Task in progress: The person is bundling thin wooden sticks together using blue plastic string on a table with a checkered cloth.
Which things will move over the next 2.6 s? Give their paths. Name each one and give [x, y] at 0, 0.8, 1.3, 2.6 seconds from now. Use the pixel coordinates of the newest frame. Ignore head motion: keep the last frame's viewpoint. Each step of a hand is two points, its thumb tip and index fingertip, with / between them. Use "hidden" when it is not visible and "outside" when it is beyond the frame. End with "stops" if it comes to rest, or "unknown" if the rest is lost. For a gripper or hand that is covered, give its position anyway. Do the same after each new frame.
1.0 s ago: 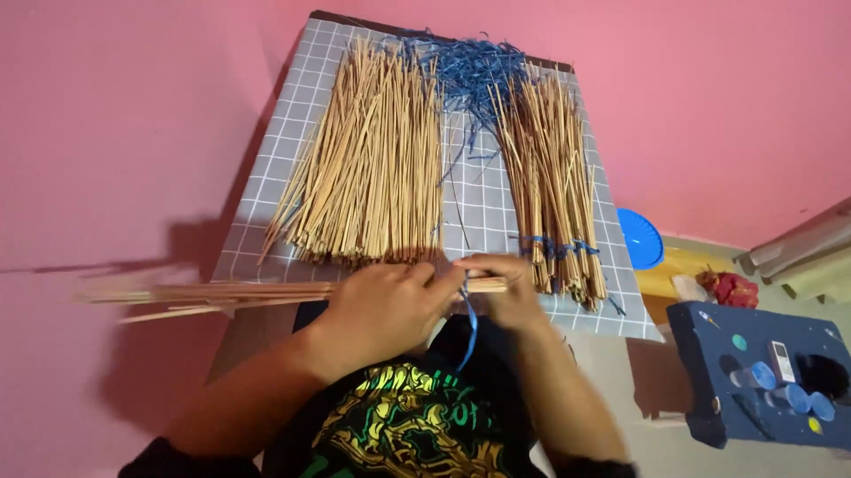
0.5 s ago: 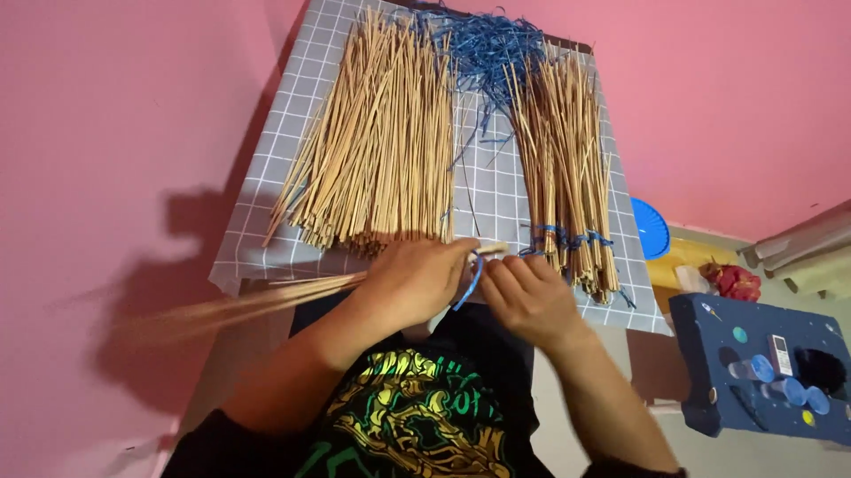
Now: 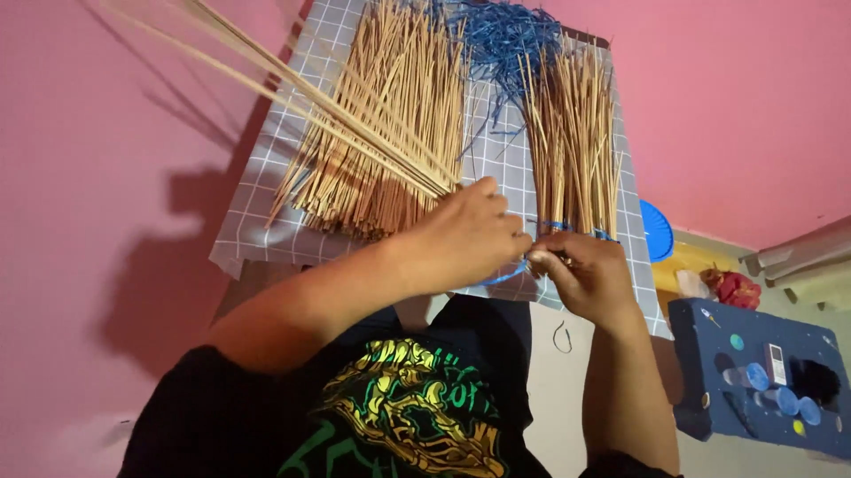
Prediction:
small bundle of thin wooden sticks: [362, 130] [334, 273] [403, 162] [431, 139]
short blue plastic string: [515, 271] [487, 264] hidden [510, 288]
left hand: [517, 245]/[509, 249] [481, 263]/[493, 245] [518, 279]/[513, 278] [513, 280]/[524, 269]
right hand: [526, 254]/[530, 252] [502, 261]/[496, 270] [523, 277]/[509, 271] [539, 280]/[512, 290]

